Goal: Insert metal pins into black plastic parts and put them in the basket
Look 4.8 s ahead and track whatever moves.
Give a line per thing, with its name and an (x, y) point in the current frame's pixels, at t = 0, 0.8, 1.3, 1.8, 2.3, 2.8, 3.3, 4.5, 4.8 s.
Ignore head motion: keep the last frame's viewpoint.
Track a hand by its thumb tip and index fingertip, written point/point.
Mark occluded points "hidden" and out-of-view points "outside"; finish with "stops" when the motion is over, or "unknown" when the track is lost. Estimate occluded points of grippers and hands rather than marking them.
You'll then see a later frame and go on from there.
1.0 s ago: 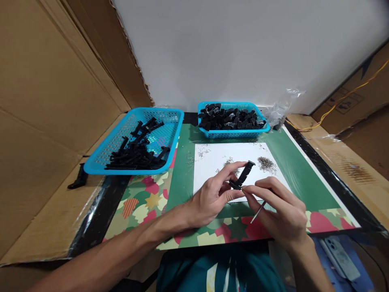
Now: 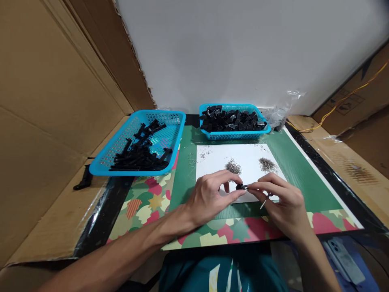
black plastic hinged part: (242, 187) (242, 186) (240, 188) (237, 191) (238, 188) (234, 158) (204, 103) hidden hidden
thin metal pick tool: (266, 200) (273, 180) hidden hidden hidden hidden hidden (269, 186) (270, 186)
left hand: (245, 192)/(243, 185) (236, 191)/(236, 186) (236, 192)/(238, 188) (237, 192)/(238, 189) (234, 192)/(237, 189) (225, 160)/(224, 157) (210, 102)/(209, 100) (158, 130)/(155, 125) (163, 131)/(159, 125)
right hand: (255, 189)/(248, 188) (269, 182)/(271, 179) (249, 182)/(256, 180) (241, 182)/(247, 184) (240, 181)/(243, 184) (277, 174)/(269, 175) (260, 183)/(257, 187) (270, 188)/(267, 192) (271, 188)/(268, 191)

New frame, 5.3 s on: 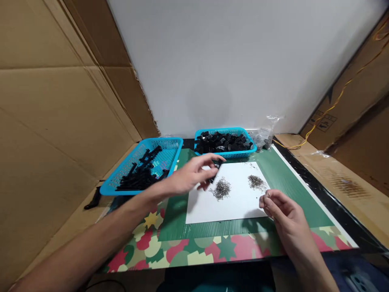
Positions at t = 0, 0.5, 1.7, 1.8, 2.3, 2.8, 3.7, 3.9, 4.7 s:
black plastic hinged part: (215, 170) (235, 212) (230, 210) (230, 211) (234, 209) (239, 213) stops
thin metal pick tool: (254, 206) (249, 209) (249, 211) (249, 212) (255, 212) (258, 212) (257, 214) (255, 214) (255, 208)
left hand: (221, 170)/(225, 162) (238, 201)/(243, 205) (239, 213)/(241, 219) (239, 213)/(241, 219) (243, 210)/(243, 209) (240, 218)/(244, 205) (241, 220)/(243, 214) stops
right hand: (265, 198)/(264, 200) (249, 207)/(249, 211) (245, 211)/(244, 215) (244, 211)/(243, 217) (250, 212)/(250, 218) (251, 210)/(251, 215) (252, 213)/(251, 216) (251, 212)/(250, 217) (255, 206)/(251, 210)

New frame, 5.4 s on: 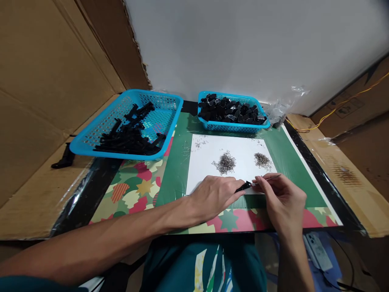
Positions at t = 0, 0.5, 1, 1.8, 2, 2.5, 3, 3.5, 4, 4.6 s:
black plastic hinged part: (243, 187) (244, 188) (243, 187) (241, 175) (237, 177) (238, 176) (242, 173) stops
thin metal pick tool: (261, 181) (259, 181) (267, 178) (281, 172) (275, 170) (268, 167) (271, 173) hidden hidden hidden
left hand: (243, 194)/(241, 188) (244, 194)/(243, 188) (245, 192)/(246, 186) (240, 183)/(247, 168) (240, 181)/(242, 174) (240, 183)/(244, 180) (239, 183)/(248, 183) stops
right hand: (258, 178)/(260, 182) (257, 178)/(259, 183) (254, 178)/(256, 183) (277, 169)/(269, 172) (269, 166)/(265, 170) (260, 166)/(259, 170) (266, 170)/(262, 175) (260, 176)/(260, 180) (263, 177)/(261, 179) (267, 175)/(267, 180)

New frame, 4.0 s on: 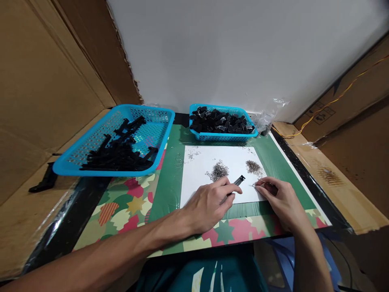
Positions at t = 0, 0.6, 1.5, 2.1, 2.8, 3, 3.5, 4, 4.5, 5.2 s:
black plastic hinged part: (236, 184) (235, 183) (237, 180) (234, 181) (232, 177) (233, 177) (233, 177) (238, 183) (234, 179) (216, 160)
thin metal pick tool: hidden hidden hidden hidden (271, 186) (271, 187) hidden hidden hidden (232, 179)
left hand: (233, 195)/(240, 194) (234, 193)/(241, 192) (237, 194)/(240, 195) (235, 192)/(237, 195) (233, 187)/(239, 190) (234, 187)/(239, 189) (234, 188)/(240, 190) (242, 197)/(243, 196) (236, 191)/(239, 193) (220, 170)/(224, 171)
right hand: (257, 185)/(256, 187) (260, 183)/(260, 187) (243, 195)/(240, 200) (243, 195)/(241, 201) (261, 182)/(264, 190) (259, 184)/(261, 189) (256, 185)/(257, 189) (247, 191)/(246, 195) (250, 184)/(250, 189) (227, 181)/(225, 182)

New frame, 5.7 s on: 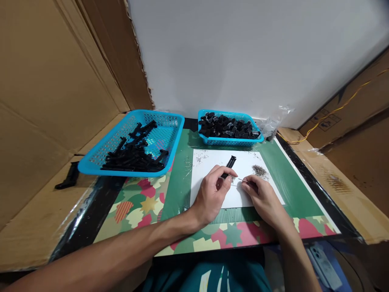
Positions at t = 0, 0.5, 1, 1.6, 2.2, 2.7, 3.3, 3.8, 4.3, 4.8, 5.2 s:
black plastic hinged part: (229, 167) (240, 176) (240, 178) (245, 180) (252, 187) (256, 192) (256, 192) (249, 191) (246, 194) stops
thin metal pick tool: (244, 181) hidden hidden (262, 203) (264, 212) hidden hidden (267, 191) (252, 188) (253, 180) (254, 178)
left hand: (233, 176)/(237, 178) (245, 190)/(245, 191) (246, 188)/(242, 197) (247, 192)/(248, 179) (251, 202)/(253, 178) (256, 206)/(258, 188) (256, 202)/(254, 179) (242, 196)/(243, 192) (241, 197)/(243, 192) stops
right hand: (243, 182)/(242, 187) (249, 187)/(247, 191) (248, 195)/(244, 198) (253, 196)/(251, 195) (257, 201)/(251, 200) (254, 206)/(252, 206) (257, 197)/(254, 200) (264, 190)/(252, 184) (252, 181)/(250, 189) (247, 182)/(247, 191) (245, 181)/(247, 191)

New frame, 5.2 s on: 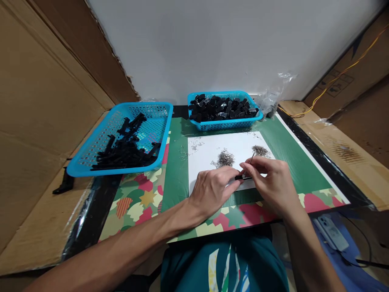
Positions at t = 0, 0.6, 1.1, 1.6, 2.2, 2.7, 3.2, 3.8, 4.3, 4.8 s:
black plastic hinged part: (241, 177) (244, 176) (247, 170) (211, 112) hidden hidden hidden hidden hidden hidden
black plastic hinged part: hidden hidden hidden hidden hidden hidden (131, 121) (132, 94) (233, 174) (233, 170)
thin metal pick tool: (251, 160) (270, 164) (284, 168) (279, 170) (281, 169) (284, 173) (283, 168) (282, 164) (274, 165) (274, 171)
left hand: (237, 180)/(240, 175) (236, 178)/(238, 173) (237, 176)/(239, 173) (222, 112)/(218, 112) (206, 90)/(200, 88) (173, 94)/(169, 91) (136, 124)/(132, 118) (133, 91)/(132, 90) (238, 154)/(231, 165) (248, 183)/(238, 153)
right hand: (241, 164)/(244, 174) (255, 164)/(251, 169) (280, 163)/(274, 172) (277, 163)/(270, 172) (278, 164)/(268, 173) (280, 169)/(271, 173) unknown

